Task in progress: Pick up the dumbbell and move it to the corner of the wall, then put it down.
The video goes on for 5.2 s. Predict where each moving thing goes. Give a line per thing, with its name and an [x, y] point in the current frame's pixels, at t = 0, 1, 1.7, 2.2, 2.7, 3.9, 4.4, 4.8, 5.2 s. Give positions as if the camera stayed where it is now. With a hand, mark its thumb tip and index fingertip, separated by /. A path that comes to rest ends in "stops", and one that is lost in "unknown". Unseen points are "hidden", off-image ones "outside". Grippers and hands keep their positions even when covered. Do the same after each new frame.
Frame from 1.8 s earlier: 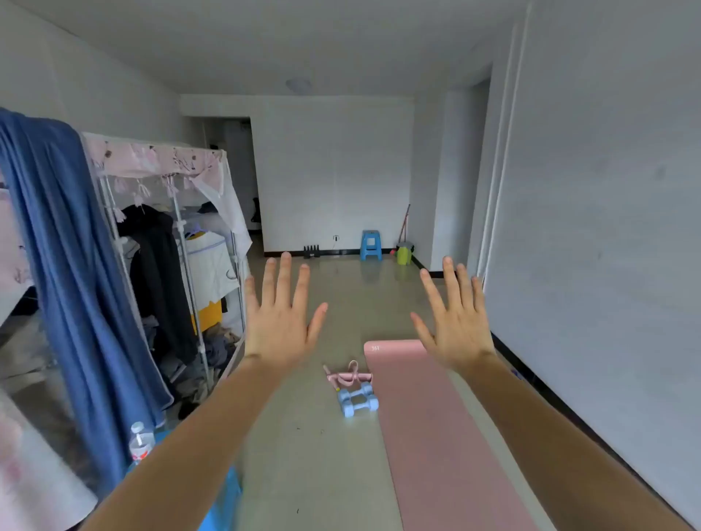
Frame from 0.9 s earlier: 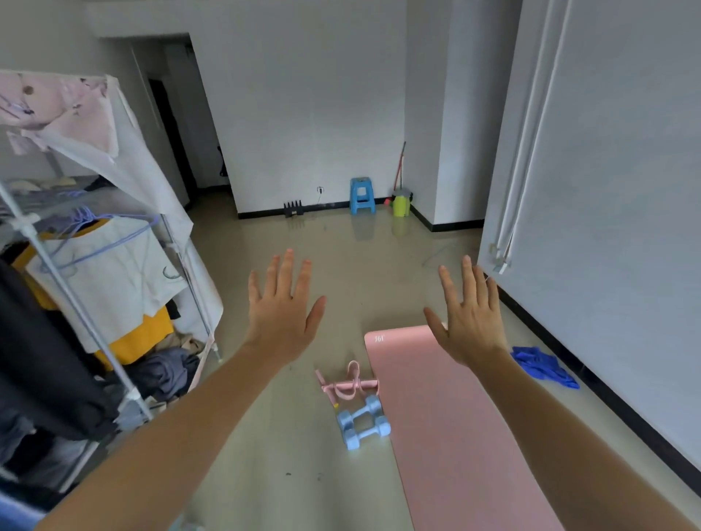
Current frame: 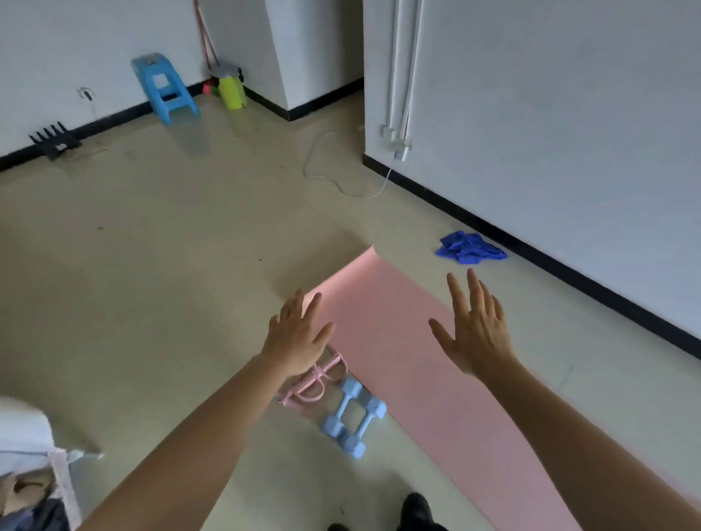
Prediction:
light blue dumbbell: [343, 406] [343, 406] [340, 404] [368, 331] [398, 266] hidden hidden hidden hidden
light blue dumbbell: [364, 426] [364, 426] [373, 427] [436, 364] [508, 369] hidden hidden hidden hidden
left hand: [330, 320]/[316, 289] [344, 406]/[335, 397] [345, 403]/[342, 406] [378, 328]/[376, 332] [421, 259]/[411, 266] unknown
right hand: [433, 320]/[456, 277] [364, 419]/[385, 421] [369, 420]/[373, 424] [429, 354]/[436, 359] [504, 350]/[510, 361] unknown

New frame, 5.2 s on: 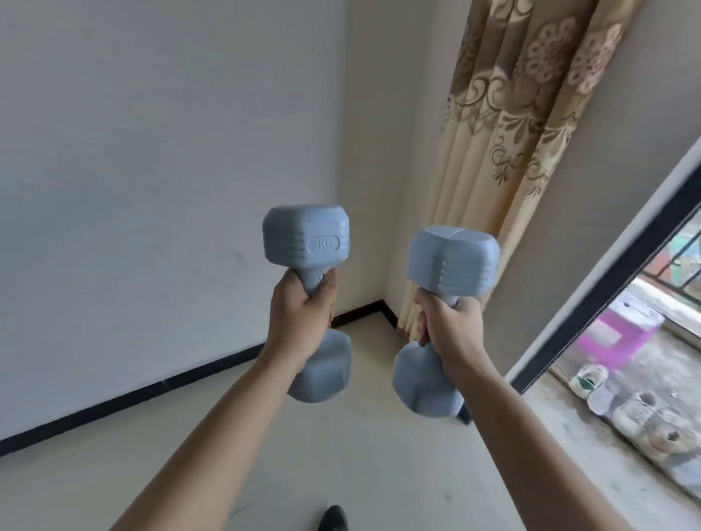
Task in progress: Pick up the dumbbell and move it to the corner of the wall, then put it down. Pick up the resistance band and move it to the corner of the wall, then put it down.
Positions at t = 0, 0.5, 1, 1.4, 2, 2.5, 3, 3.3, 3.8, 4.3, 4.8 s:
light blue dumbbell: [312, 299] [371, 150] [369, 194] [345, 296] [337, 325] [336, 316] [336, 312] [335, 285] [335, 285] [335, 285] hidden
light blue dumbbell: [441, 319] [416, 183] [397, 235] [375, 312] [355, 336] [345, 326] [345, 324] [344, 301] [344, 301] [344, 301] hidden
left hand: [330, 268]/[319, 295] [352, 192]/[348, 205] [353, 259]/[354, 261] [344, 335]/[345, 335] [336, 356]/[334, 358] [331, 347]/[333, 339] [332, 340]/[330, 337] [331, 317]/[324, 310] [301, 183]/[289, 173] [265, 114]/[240, 93] [212, 153]/[149, 128]
right hand: [418, 297]/[428, 320] [402, 206]/[407, 213] [388, 257]/[392, 262] [372, 329]/[376, 334] [356, 353]/[356, 351] [348, 337]/[346, 336] [350, 336]/[350, 333] [349, 314]/[352, 304] [331, 184]/[334, 167] [303, 110]/[305, 84] [218, 154]/[198, 110]

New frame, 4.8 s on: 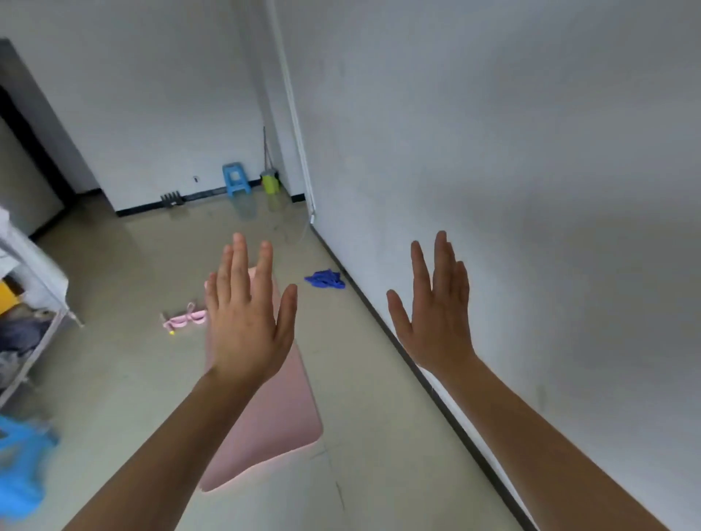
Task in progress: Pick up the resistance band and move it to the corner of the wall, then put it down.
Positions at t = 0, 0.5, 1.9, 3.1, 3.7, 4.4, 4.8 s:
pink pedal resistance band: [184, 319] [184, 319] [184, 319] [184, 319] [184, 319] [181, 322] [177, 285]
left hand: [287, 287]/[263, 248] outside outside [131, 245]/[135, 241] [161, 322]/[171, 312] [163, 328]/[168, 324] [156, 284]/[159, 285]
right hand: [396, 290]/[420, 245] [120, 321]/[128, 279] [60, 249]/[67, 235] [151, 241]/[161, 236] [177, 314]/[186, 307] [181, 328]/[191, 321] [177, 291]/[187, 285]

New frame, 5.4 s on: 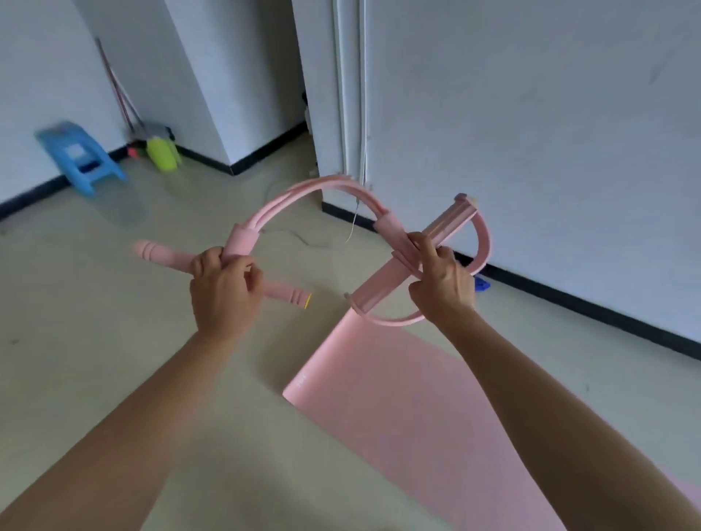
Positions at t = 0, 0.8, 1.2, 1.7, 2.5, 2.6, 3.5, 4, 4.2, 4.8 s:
pink pedal resistance band: [345, 246] outside hidden hidden hidden hidden outside outside outside outside
left hand: [250, 271]/[249, 271] outside unknown
right hand: [428, 285]/[415, 239] outside unknown

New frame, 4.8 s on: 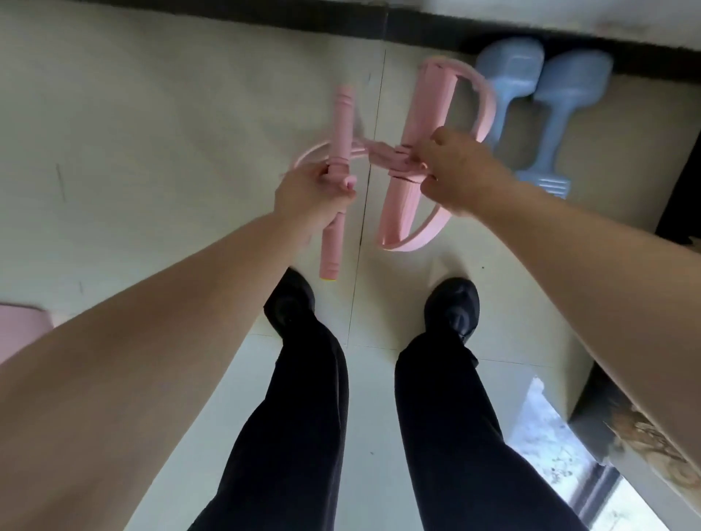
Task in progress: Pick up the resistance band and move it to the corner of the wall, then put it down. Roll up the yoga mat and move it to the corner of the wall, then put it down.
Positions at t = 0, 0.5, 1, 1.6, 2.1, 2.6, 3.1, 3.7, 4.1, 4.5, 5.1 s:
pink pedal resistance band: [378, 162] [390, 136] [384, 135] stops
left hand: [357, 188]/[355, 173] [379, 171]/[381, 151] [320, 135]/[286, 69] unknown
right hand: [435, 174]/[421, 152] [443, 157]/[432, 123] [456, 125]/[492, 60] unknown

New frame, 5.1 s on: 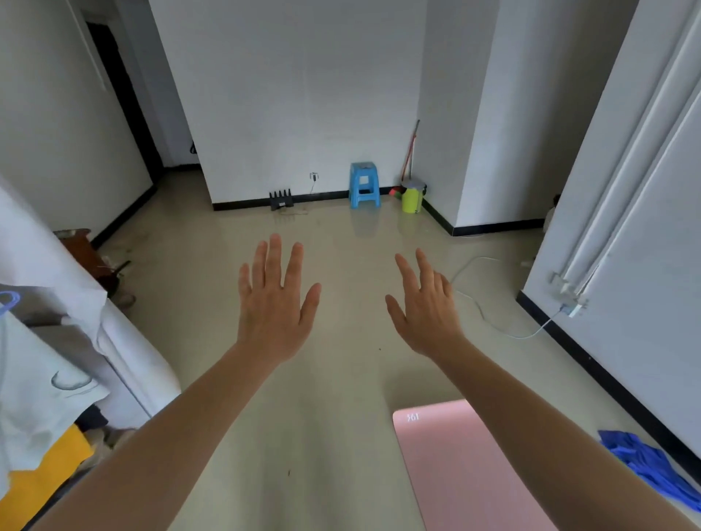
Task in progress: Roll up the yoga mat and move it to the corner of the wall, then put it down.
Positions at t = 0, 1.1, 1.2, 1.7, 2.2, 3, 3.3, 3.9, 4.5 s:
pink yoga mat: [460, 471] [460, 471] [460, 471] [460, 471] [460, 471] [463, 483] [469, 509] [475, 520] [477, 518]
left hand: [314, 284]/[294, 248] [482, 199]/[491, 186] [504, 196]/[514, 184] [583, 249]/[610, 248] [517, 325]/[539, 342] [452, 393]/[464, 408] [457, 415]/[470, 427] [469, 437]/[476, 439] [475, 442]/[480, 442]
right hand: [390, 299]/[404, 260] [516, 231]/[540, 219] [532, 235]/[558, 223] [568, 288]/[600, 290] [476, 343]/[484, 359] [442, 397]/[445, 415] [443, 410]/[451, 433] [450, 424]/[459, 443] [451, 423]/[462, 447]

